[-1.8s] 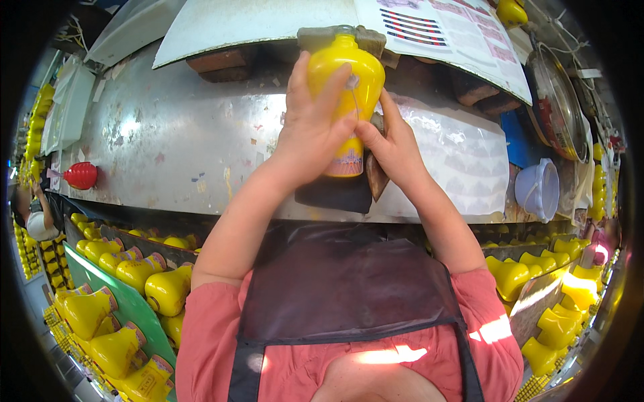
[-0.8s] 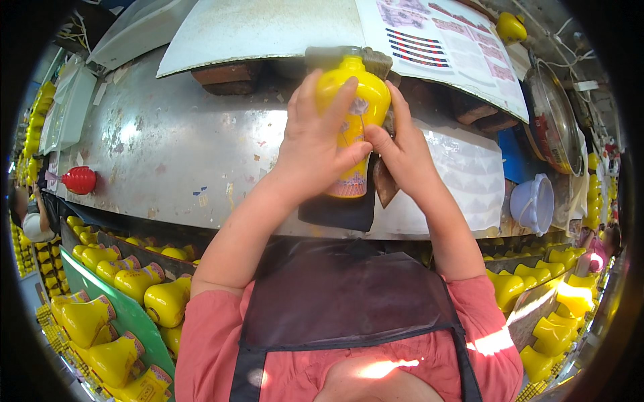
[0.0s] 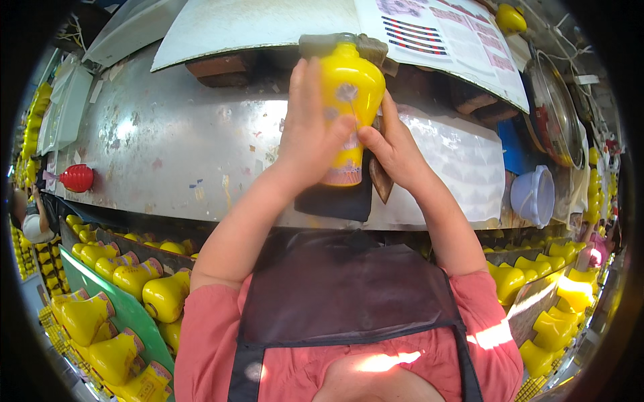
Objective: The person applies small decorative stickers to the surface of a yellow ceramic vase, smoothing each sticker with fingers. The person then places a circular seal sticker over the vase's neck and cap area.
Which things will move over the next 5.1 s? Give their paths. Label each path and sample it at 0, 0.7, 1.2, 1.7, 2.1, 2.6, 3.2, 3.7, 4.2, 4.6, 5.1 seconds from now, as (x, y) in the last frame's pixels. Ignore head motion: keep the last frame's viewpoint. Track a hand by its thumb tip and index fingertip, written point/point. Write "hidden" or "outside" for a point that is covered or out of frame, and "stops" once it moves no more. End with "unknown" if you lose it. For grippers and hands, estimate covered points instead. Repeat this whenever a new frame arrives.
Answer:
flat brown scraper: (380, 180) (388, 180) (373, 184) (377, 185) (388, 176) (382, 151) (389, 150) (409, 84) (380, 48) (352, 126) (361, 127)
left hand: (347, 120)/(311, 61) (342, 127)/(298, 77) (336, 128)/(303, 85) (329, 127)/(306, 85) (330, 136)/(309, 87) (356, 136)/(311, 80) (341, 76)/(334, 58) (330, 71)/(334, 58) (348, 69)/(336, 59) (327, 52)/(338, 53) (322, 58)/(336, 53)
right hand: (357, 129)/(374, 83) (366, 129)/(383, 84) (356, 133)/(388, 86) (357, 134)/(388, 85) (365, 124)/(387, 82) (358, 107)/(348, 70) (361, 109)/(349, 70) (401, 58)/(396, 53) (383, 55)/(380, 41) (364, 160)/(352, 147) (320, 204)/(318, 198)

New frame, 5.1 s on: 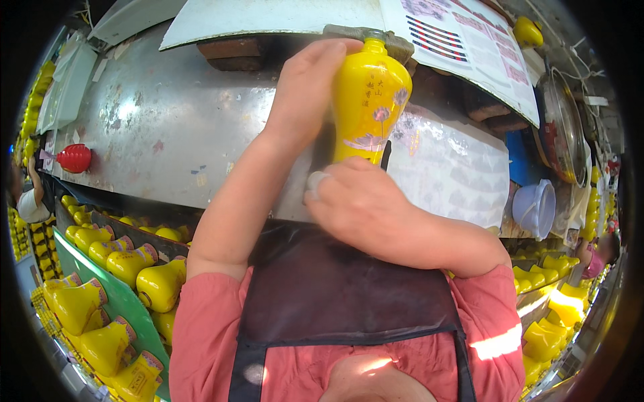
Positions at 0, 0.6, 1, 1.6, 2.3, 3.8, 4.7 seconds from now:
flat brown scraper: (381, 124) (389, 126) (406, 143) (385, 181) (395, 176) (398, 106) (376, 117)
left hand: (346, 50)/(359, 47) (332, 60)/(345, 47) (334, 67)/(337, 47) (361, 130)/(352, 61) (369, 138)/(330, 55) (334, 87)/(333, 62) (335, 55)/(359, 50)
right hand: (331, 200)/(330, 193) (403, 144)/(399, 136) (412, 136)/(407, 122) (369, 129)/(400, 83) (378, 125)/(402, 78) (411, 101)/(415, 79) (389, 134)/(379, 128)

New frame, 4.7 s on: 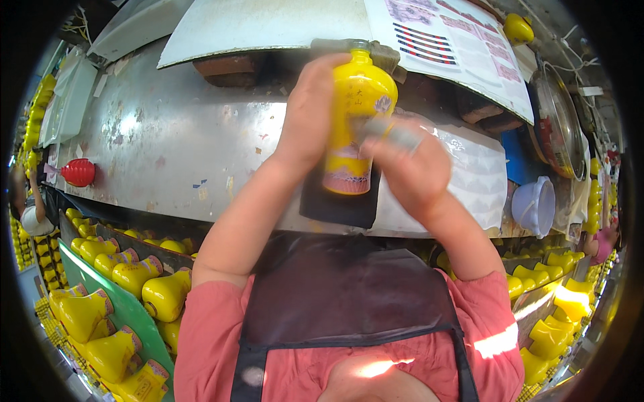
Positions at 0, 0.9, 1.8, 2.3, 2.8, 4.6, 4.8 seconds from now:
flat brown scraper: (364, 128) (372, 124) (401, 121) (368, 163) (352, 167) (382, 188) (387, 184)
left hand: (323, 69)/(347, 62) (358, 85)/(348, 62) (308, 70)/(335, 64) (324, 77)/(339, 62) (357, 129)/(315, 72) (357, 138)/(308, 75) (362, 147)/(307, 75)
right hand: (379, 143)/(367, 138) (381, 149)/(372, 138) (399, 126)/(409, 118) (374, 185)/(367, 172) (368, 197)/(352, 180) (365, 136)/(373, 106) (375, 124)/(370, 110)

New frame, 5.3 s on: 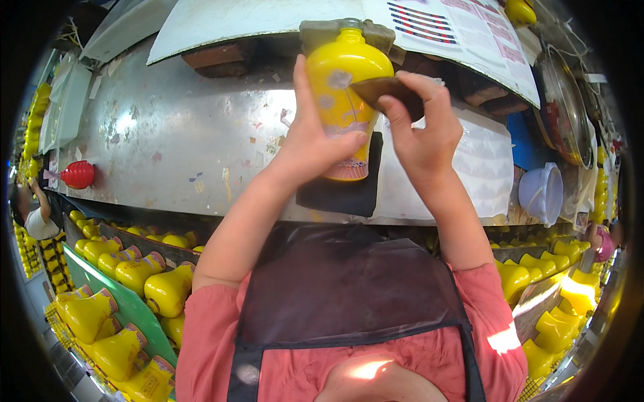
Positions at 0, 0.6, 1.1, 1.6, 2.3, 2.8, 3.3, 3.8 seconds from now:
yellow ceramic vase with flower decals: (347, 103) (346, 100) (354, 102) (352, 106) (364, 107) (358, 106) (347, 108) (352, 121)
flat brown scraper: (384, 94) (380, 65) (379, 23) (350, 74) (374, 48) (389, 32) (398, 163) (400, 184)
left hand: (360, 134)/(300, 59) (361, 99)/(313, 52) (329, 59)/(330, 51) (317, 50)/(338, 48) (338, 51)/(344, 46) (327, 53)/(338, 44) (357, 126)/(309, 56) (356, 154)/(308, 76)
right hand: (385, 98)/(400, 78) (383, 63)/(392, 37) (376, 22)/(372, 6) (379, 102)/(354, 92) (344, 189)/(314, 183) (401, 28)/(397, 6) (375, 111)/(382, 75) (381, 139)/(394, 82)

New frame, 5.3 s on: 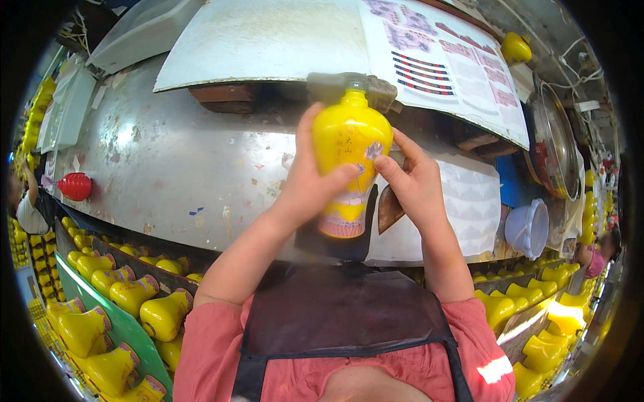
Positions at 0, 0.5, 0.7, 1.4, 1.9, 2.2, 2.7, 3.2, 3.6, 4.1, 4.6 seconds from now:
yellow ceramic vase with flower decals: (349, 161) (348, 159) (349, 156) (350, 152) (348, 154) (347, 152) (334, 147) (344, 152) (347, 150) stops
flat brown scraper: (389, 209) (388, 213) (389, 221) (389, 223) (385, 232) (382, 256) (368, 276) (372, 268) (377, 211) (386, 192) (343, 255)
left hand: (352, 169)/(318, 107) (335, 187)/(304, 125) (325, 185)/(309, 130) (326, 190)/(312, 145) (346, 217)/(317, 163) (342, 218)/(318, 162) (314, 211)/(321, 174) (333, 215)/(322, 165) (339, 214)/(318, 159) (345, 218)/(322, 162) (343, 214)/(322, 166)
right hand: (375, 159)/(385, 132) (368, 173)/(378, 127) (372, 182)/(381, 140) (370, 182)/(377, 147) (376, 187)/(377, 158) (377, 209)/(376, 172) (360, 235)/(356, 194) (371, 226)/(352, 199) (381, 215)/(381, 187) (385, 198)/(387, 177) (371, 251)/(362, 257)

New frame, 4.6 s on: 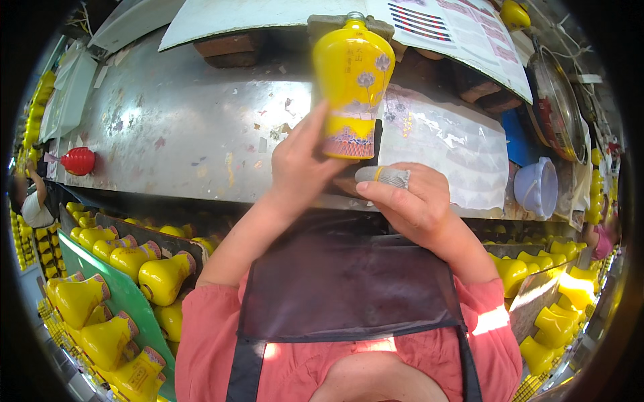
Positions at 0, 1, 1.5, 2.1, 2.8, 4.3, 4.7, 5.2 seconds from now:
flat brown scraper: (349, 186) (349, 173) (385, 138) (386, 145) (378, 159) (396, 160) (393, 158) (392, 148)
left hand: (348, 153)/(324, 101) (339, 155)/(324, 104) (343, 150)/(322, 100) (355, 152)/(316, 89) (356, 153)/(326, 90) (313, 53)/(326, 44) (327, 55)/(319, 41) (351, 79)/(315, 47)
right hand: (378, 185)/(369, 184) (370, 179)/(361, 176) (386, 159)/(384, 147) (388, 164)/(384, 151) (383, 162)/(380, 141) (408, 118)/(392, 76) (380, 100)/(391, 64) (366, 94)/(389, 54)

